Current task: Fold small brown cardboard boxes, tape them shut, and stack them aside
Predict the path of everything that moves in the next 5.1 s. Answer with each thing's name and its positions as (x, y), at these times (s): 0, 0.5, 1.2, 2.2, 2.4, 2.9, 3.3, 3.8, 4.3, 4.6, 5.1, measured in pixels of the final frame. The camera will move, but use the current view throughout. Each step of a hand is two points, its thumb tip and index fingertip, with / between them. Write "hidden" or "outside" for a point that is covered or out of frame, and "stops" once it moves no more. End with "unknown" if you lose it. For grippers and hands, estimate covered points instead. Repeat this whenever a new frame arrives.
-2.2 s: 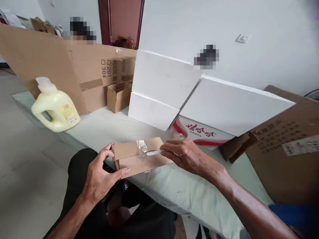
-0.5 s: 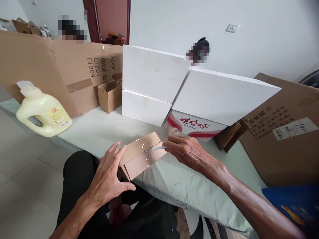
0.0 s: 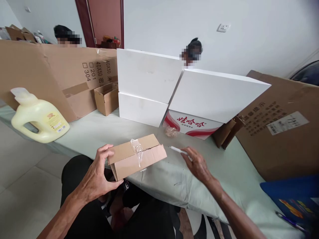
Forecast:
small brown cardboard box: (137, 157) (138, 159) (137, 168) (134, 179) (132, 179) (135, 174) (139, 167) (135, 158) (134, 155) (133, 154) (132, 149)
white utility knife: (181, 152) hidden hidden (189, 175) stops
strip of clear tape: (137, 151) (137, 151) (137, 151) (137, 151) (137, 151) (137, 151) (139, 165) (132, 163) (132, 157) (132, 156) (138, 154)
left hand: (120, 174)/(114, 153) (114, 177)/(114, 149) (109, 150)/(115, 151) (136, 160)/(135, 167) (133, 158)/(131, 163) (135, 145)/(131, 152) (135, 149)/(132, 156) (131, 156)/(130, 159) (132, 149)/(133, 155) (131, 153)/(130, 151) (139, 150)/(130, 142)
right hand: (181, 154)/(179, 152) (161, 157)/(159, 143) (146, 161)/(147, 139) (153, 162)/(147, 162) (152, 160)/(145, 161) (151, 155)/(146, 158) (150, 150)/(145, 145) (148, 144)/(144, 140) (143, 150)/(143, 152) (143, 146)/(143, 150) (144, 154)/(142, 148)

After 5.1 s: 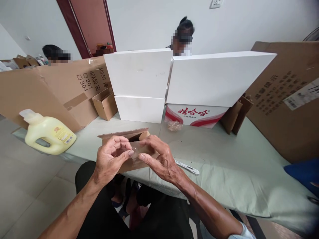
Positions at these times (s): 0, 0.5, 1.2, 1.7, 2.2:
small brown cardboard box: (129, 150) (130, 153) (126, 157) (129, 155) (131, 167)
strip of clear tape: (135, 154) (157, 145) (175, 126) hidden hidden
left hand: (135, 150)/(126, 143) (131, 150)/(130, 145) (110, 159)/(113, 151) (114, 163)/(111, 152) (108, 178)/(119, 168)
right hand: (139, 153)/(139, 147) (160, 137)/(160, 143) (177, 125)/(176, 124) (177, 124)/(176, 123) (160, 163)/(144, 165)

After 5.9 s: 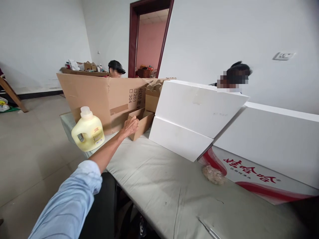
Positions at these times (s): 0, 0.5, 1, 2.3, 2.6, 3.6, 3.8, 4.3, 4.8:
small brown cardboard box: (141, 125) (147, 185) outside (188, 228) (183, 223) (179, 219) (179, 218) (181, 218) (188, 236)
white utility knife: (209, 230) (209, 230) hidden (241, 221) (198, 225) (191, 207) (189, 208) (270, 223) hidden
left hand: (140, 127)/(138, 123) (119, 178)/(113, 183) (148, 188)/(144, 193) (143, 204)/(137, 201) (143, 203)/(138, 200) (142, 200)/(140, 197) (142, 199)/(139, 197) (139, 201)/(140, 194) (140, 200)/(149, 192)

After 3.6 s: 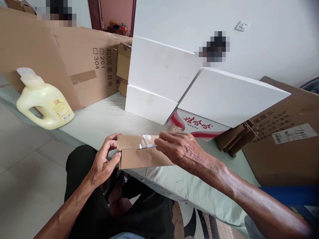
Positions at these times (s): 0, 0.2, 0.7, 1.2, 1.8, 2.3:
small brown cardboard box: (146, 152) (146, 152) (146, 151) (148, 159) (147, 154) (150, 152)
white utility knife: (156, 145) (155, 146) (201, 142) hidden hidden hidden
left hand: (120, 150)/(117, 150) (119, 150)/(117, 150) (117, 152)/(117, 148) (117, 150)/(125, 144) (123, 138)/(123, 142) (131, 136)/(125, 142)
right hand: (165, 141)/(165, 151) (170, 140)/(166, 152) (194, 144)/(193, 145) (185, 158)/(182, 155) (163, 166)/(164, 160) (163, 171)/(162, 160)

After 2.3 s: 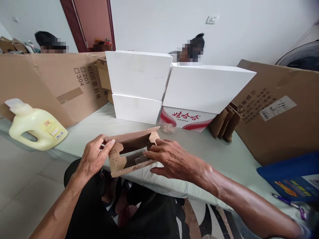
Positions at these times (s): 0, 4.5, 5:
left hand: (113, 140)/(110, 147) (110, 71)/(106, 65) (107, 66)/(108, 67)

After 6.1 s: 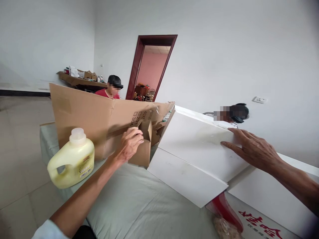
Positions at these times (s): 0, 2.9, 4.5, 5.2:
small brown cardboard box: (141, 144) hidden outside outside
small brown cardboard box: (157, 135) (157, 135) (146, 150) outside

